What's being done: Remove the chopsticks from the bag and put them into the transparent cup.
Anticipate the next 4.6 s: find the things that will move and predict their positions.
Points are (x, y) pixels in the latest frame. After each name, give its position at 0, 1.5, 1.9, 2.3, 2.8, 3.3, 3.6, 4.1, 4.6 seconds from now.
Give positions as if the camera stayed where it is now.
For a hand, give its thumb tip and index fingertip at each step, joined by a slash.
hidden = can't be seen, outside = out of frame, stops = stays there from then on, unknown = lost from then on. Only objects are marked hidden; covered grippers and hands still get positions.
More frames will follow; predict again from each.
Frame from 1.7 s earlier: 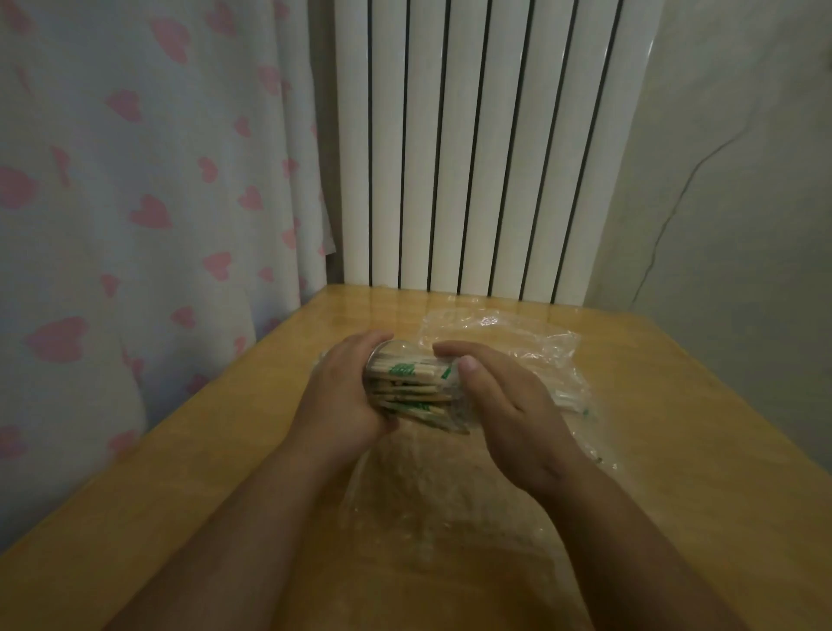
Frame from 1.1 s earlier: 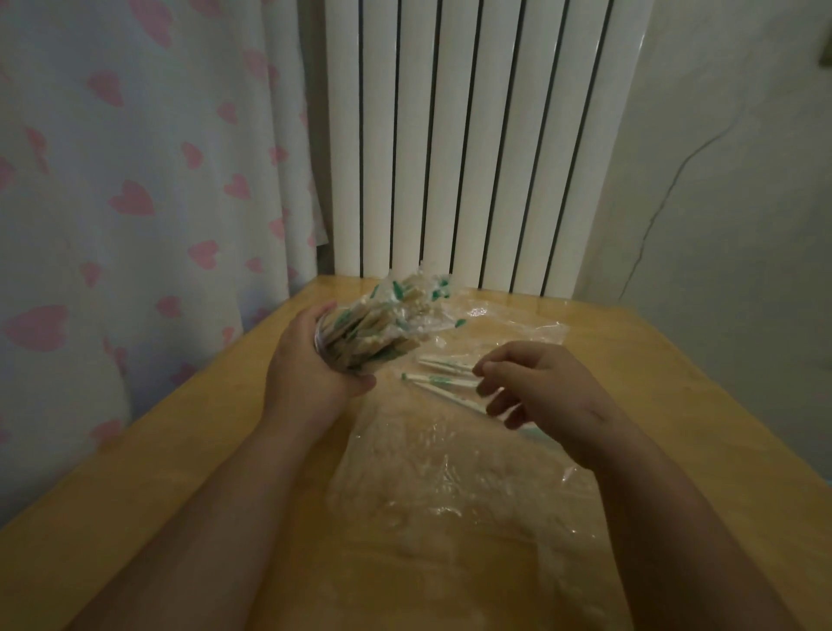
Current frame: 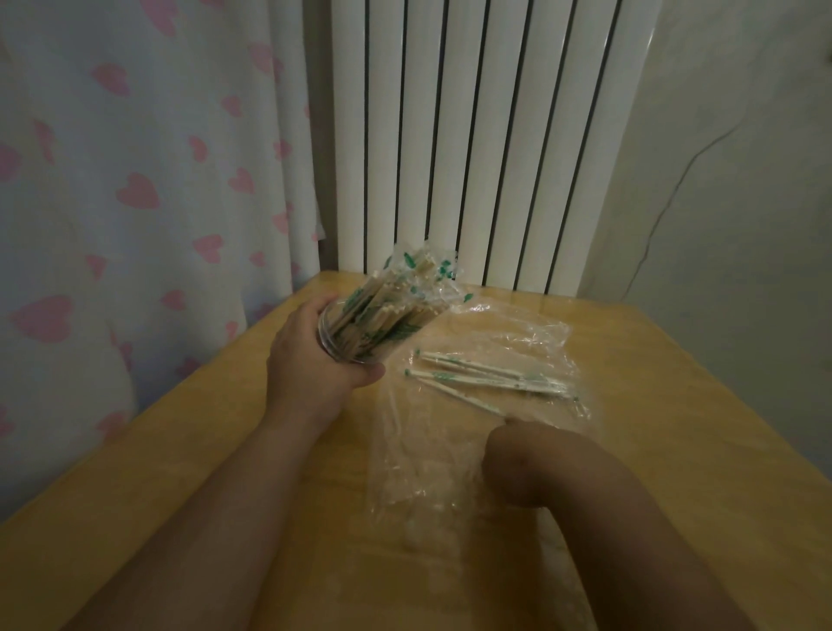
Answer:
transparent cup of wrapped chopsticks: (337, 334) (339, 335) (340, 334) (340, 333) (343, 336) (346, 339) (346, 338) (344, 337) (360, 364)
small bunch of wrapped chopsticks: (494, 385) hidden (491, 385) (486, 396) (477, 413) (514, 440) (577, 434) (529, 363) (591, 323)
clear plastic bag: (474, 416) hidden (479, 412) (479, 409) (479, 406) (480, 404) (462, 431) stops
left hand: (389, 368)/(339, 296) (391, 366)/(343, 294) (391, 367)/(342, 294) (393, 366)/(343, 293) (393, 369)/(344, 294) (395, 375)/(348, 297) (396, 375)/(350, 297) (394, 367)/(348, 292) (388, 406)/(386, 314)

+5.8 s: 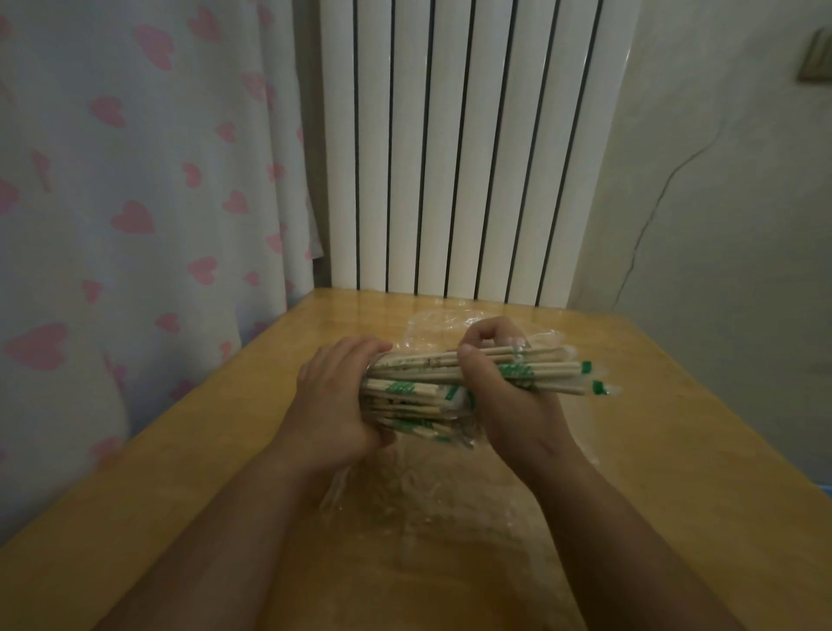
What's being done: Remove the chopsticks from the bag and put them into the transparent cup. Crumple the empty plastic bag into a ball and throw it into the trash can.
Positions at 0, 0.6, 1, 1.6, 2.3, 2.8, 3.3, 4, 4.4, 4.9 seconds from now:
transparent cup of wrapped chopsticks: (368, 392) (360, 379) (362, 380) (367, 386) (350, 365) (309, 359) (298, 356) stops
small bunch of wrapped chopsticks: (481, 367) (446, 335) (411, 352) hidden hidden hidden hidden hidden hidden hidden
clear plastic bag: (449, 462) (449, 462) (449, 462) (449, 462) (449, 462) (449, 462) (449, 462) (481, 419) (470, 434) (459, 444)
left hand: (401, 431)/(393, 345) (397, 420)/(378, 331) (402, 424)/(383, 331) (403, 429)/(389, 339) (402, 402)/(366, 323) (351, 349)/(292, 315) (331, 339)/(248, 315) (386, 415)/(395, 376) (388, 406)/(392, 376) (391, 406)/(387, 364)
right hand: (461, 345)/(455, 353) (548, 315)/(546, 272) (447, 350)/(449, 319) (447, 354)/(439, 332) (504, 325)/(497, 288) (495, 362)/(492, 354) (513, 375)/(522, 368) (569, 409)/(571, 389) (556, 410)/(543, 385) (513, 405)/(523, 384)

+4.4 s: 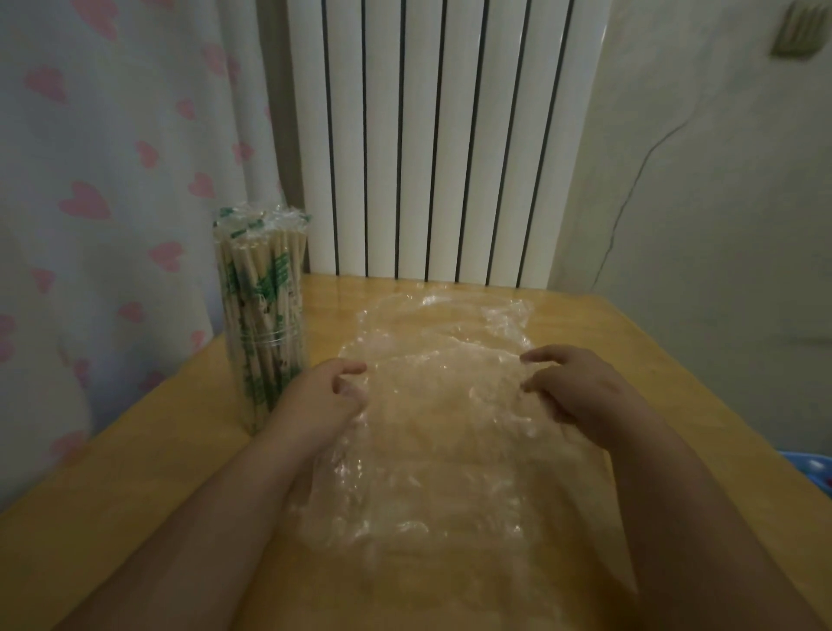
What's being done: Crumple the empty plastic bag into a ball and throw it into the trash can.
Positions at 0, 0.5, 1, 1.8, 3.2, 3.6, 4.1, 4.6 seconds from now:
clear plastic bag: (439, 416) (426, 427) (417, 425) (416, 411) (634, 379) outside outside outside
left hand: (364, 391)/(368, 360) (367, 391)/(362, 348) (425, 410)/(444, 382) (411, 396)/(411, 353) (498, 399)/(492, 359) (761, 461)/(731, 415) outside outside
right hand: (532, 389)/(520, 365) (489, 385)/(500, 365) (415, 430)/(408, 363) (463, 336)/(433, 336) (606, 393)/(598, 378) outside outside outside

